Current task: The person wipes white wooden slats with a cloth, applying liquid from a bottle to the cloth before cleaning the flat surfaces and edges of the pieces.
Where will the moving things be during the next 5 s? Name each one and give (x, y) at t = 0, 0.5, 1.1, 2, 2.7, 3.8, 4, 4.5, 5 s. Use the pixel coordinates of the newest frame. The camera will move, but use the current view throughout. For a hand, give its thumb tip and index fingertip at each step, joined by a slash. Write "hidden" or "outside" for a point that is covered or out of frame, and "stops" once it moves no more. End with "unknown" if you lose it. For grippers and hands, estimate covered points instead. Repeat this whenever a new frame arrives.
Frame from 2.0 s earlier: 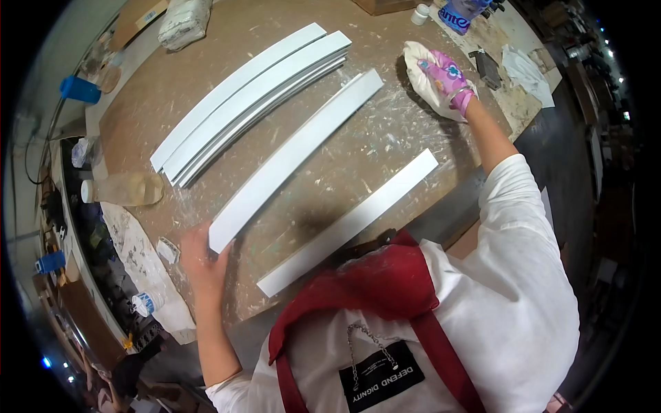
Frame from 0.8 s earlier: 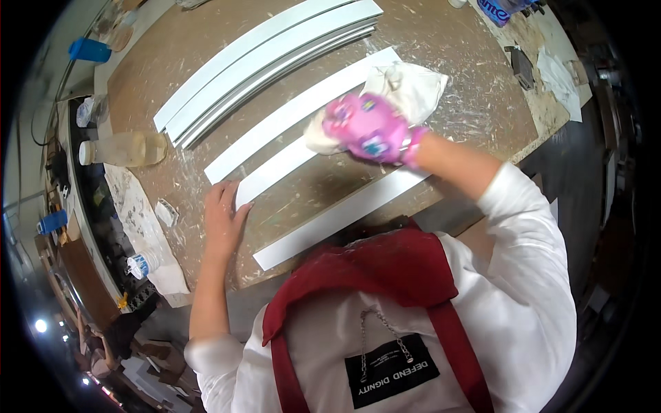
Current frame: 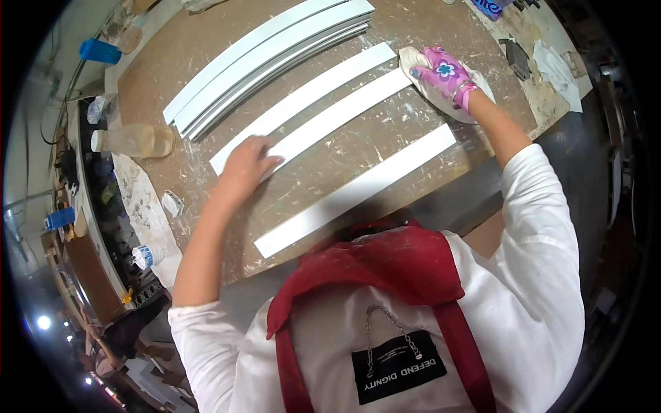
off-white wiping cloth: (439, 88) (437, 88) (436, 99) (439, 98) (445, 97) (476, 88) (480, 90) stops
white wooden slat: (328, 121) (337, 113) (327, 130) (330, 127) (339, 121) (342, 125) (350, 124) stops
left hand: (278, 161)/(267, 145) (334, 125)/(319, 120) (305, 151)/(290, 147) (320, 143)/(305, 133) (341, 132)/(325, 121) (365, 116)/(348, 101) (381, 107)/(365, 92) stops
right hand: (416, 70)/(424, 53) (411, 72)/(419, 52) (412, 85)/(416, 69) (411, 83)/(413, 71) (411, 89)/(413, 74) (429, 91)/(426, 81) stops

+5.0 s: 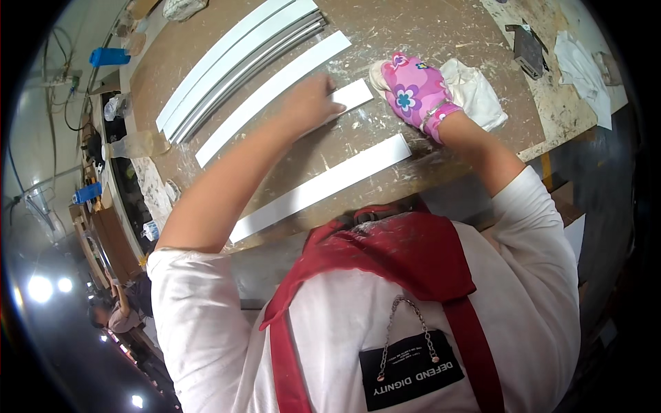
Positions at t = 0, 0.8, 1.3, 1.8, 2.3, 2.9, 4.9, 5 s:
left hand: (342, 110)/(328, 90) (347, 104)/(334, 84) (357, 103)/(343, 83) (369, 95)/(354, 74) (359, 98)/(346, 76) (345, 75)/(337, 63) (350, 84)/(333, 73) (308, 58)/(302, 50)
right hand: (390, 91)/(391, 74) (390, 92)/(391, 75) (392, 87)/(392, 76) (391, 93)/(393, 77) (390, 93)/(392, 75) (388, 92)/(391, 74) (393, 90)/(391, 80) (402, 80)/(399, 69)

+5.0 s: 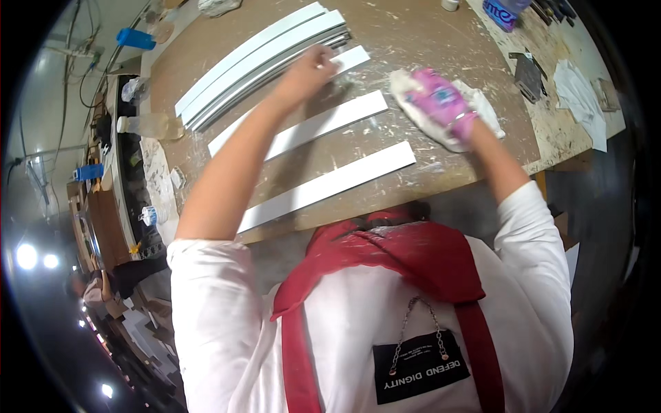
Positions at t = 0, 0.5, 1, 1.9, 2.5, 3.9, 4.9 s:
off-white wiping cloth: (454, 108) (450, 54) (284, 98) (245, 159) (258, 158) (252, 160) (361, 147)
clear bottle of yellowish liquid: (152, 126) (152, 126) (152, 126) (205, 155) (177, 151) (163, 124) (157, 131)
left hand: (332, 66)/(326, 59) (151, 150)/(157, 148) (142, 131)/(129, 136) (217, 162)/(211, 141) (196, 155)/(206, 142) (151, 126)/(145, 120) (295, 215)/(287, 182)
right hand: (412, 96)/(410, 86) (471, 4)/(457, 1) (286, 48)/(288, 50) (253, 132)/(247, 127) (269, 126)/(263, 123) (266, 142)/(260, 136) (359, 175)/(359, 153)

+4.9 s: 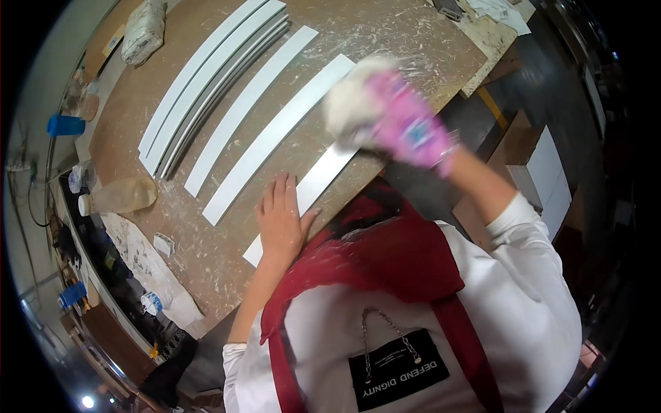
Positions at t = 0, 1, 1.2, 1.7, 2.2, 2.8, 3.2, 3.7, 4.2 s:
off-white wiping cloth: (353, 103) (258, 96) (309, 71) (228, 171) (291, 57) (267, 50) (293, 73) (322, 63) (321, 67)
white wooden slat: (271, 137) (271, 137) (271, 137) (271, 137) (271, 137) (229, 175) (257, 158) stops
left hand: (312, 212)/(289, 179) (224, 219)/(205, 202) (225, 217)/(209, 201) (231, 213)/(213, 199) (229, 215)/(195, 195) (210, 211)/(231, 212) (220, 215)/(234, 214) (212, 223)/(211, 220) (224, 207)/(222, 208)
right hand: (365, 130)/(353, 111) (276, 113)/(270, 105) (306, 79)/(305, 77) (245, 171)/(240, 168) (286, 80)/(284, 68) (274, 52)/(267, 43) (302, 84)/(289, 74) (339, 55)/(314, 52) (335, 59)/(312, 54)

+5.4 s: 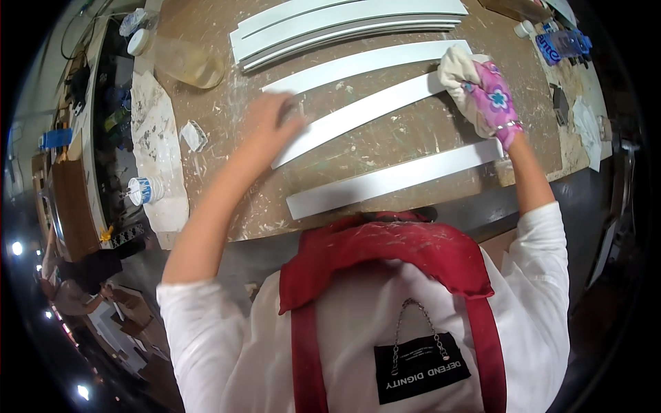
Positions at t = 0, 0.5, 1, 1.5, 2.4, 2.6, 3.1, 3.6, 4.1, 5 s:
off-white wiping cloth: (463, 83) (286, 130) (275, 131) (268, 131) (321, 112) (497, 84) (464, 94) (464, 87) (264, 128) (238, 135)
white wooden slat: (362, 112) (394, 104) (408, 109) (404, 112) (421, 108) (379, 122) (371, 125) (372, 123) (376, 115) (389, 106)
left hand: (306, 121)/(295, 103) (285, 168)/(263, 137) (292, 167)/(256, 130) (288, 167)/(255, 130) (274, 165)/(263, 145) (272, 162)/(262, 140) (275, 130)/(255, 132) (264, 140)/(260, 126) (272, 147)/(262, 127) (272, 179)/(244, 141)
right hand: (467, 84)/(459, 62) (305, 141)/(301, 128) (296, 142)/(294, 131) (287, 146)/(282, 131) (345, 119)/(348, 105) (497, 86)/(501, 81) (478, 102)/(473, 86) (475, 103)/(475, 81) (283, 138)/(280, 129) (288, 166)/(251, 123)

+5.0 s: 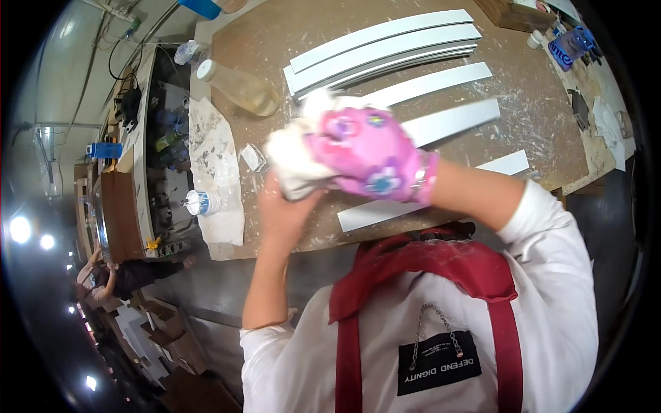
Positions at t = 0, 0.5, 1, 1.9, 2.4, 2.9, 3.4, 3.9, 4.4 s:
off-white wiping cloth: (302, 150) (446, 102) (354, 123) (525, 106) (531, 106) (531, 103) (524, 110) (529, 106) (368, 134)
white wooden slat: (423, 130) (384, 142) (426, 118) (431, 121) (480, 147) (471, 180) (467, 186) (443, 193) (443, 193)
white wooden slat: (401, 93) (401, 93) (401, 93) (401, 93) (401, 93) (401, 93) (401, 93) (398, 90) (417, 112)
left hand: (326, 190)/(304, 158) (315, 174)/(313, 165) (322, 189)/(303, 162) (369, 162)/(359, 139) (387, 203)/(391, 181) (389, 200)/(387, 179) (402, 213)/(406, 175) (329, 140)/(319, 120) (338, 176)/(330, 156)
right hand: (341, 177)/(312, 140) (457, 108)/(452, 90) (358, 147)/(360, 136) (528, 110)/(532, 104) (529, 110)/(534, 106) (531, 111)/(534, 105) (528, 110)/(535, 109) (531, 107)/(538, 98) (379, 135)/(381, 128)

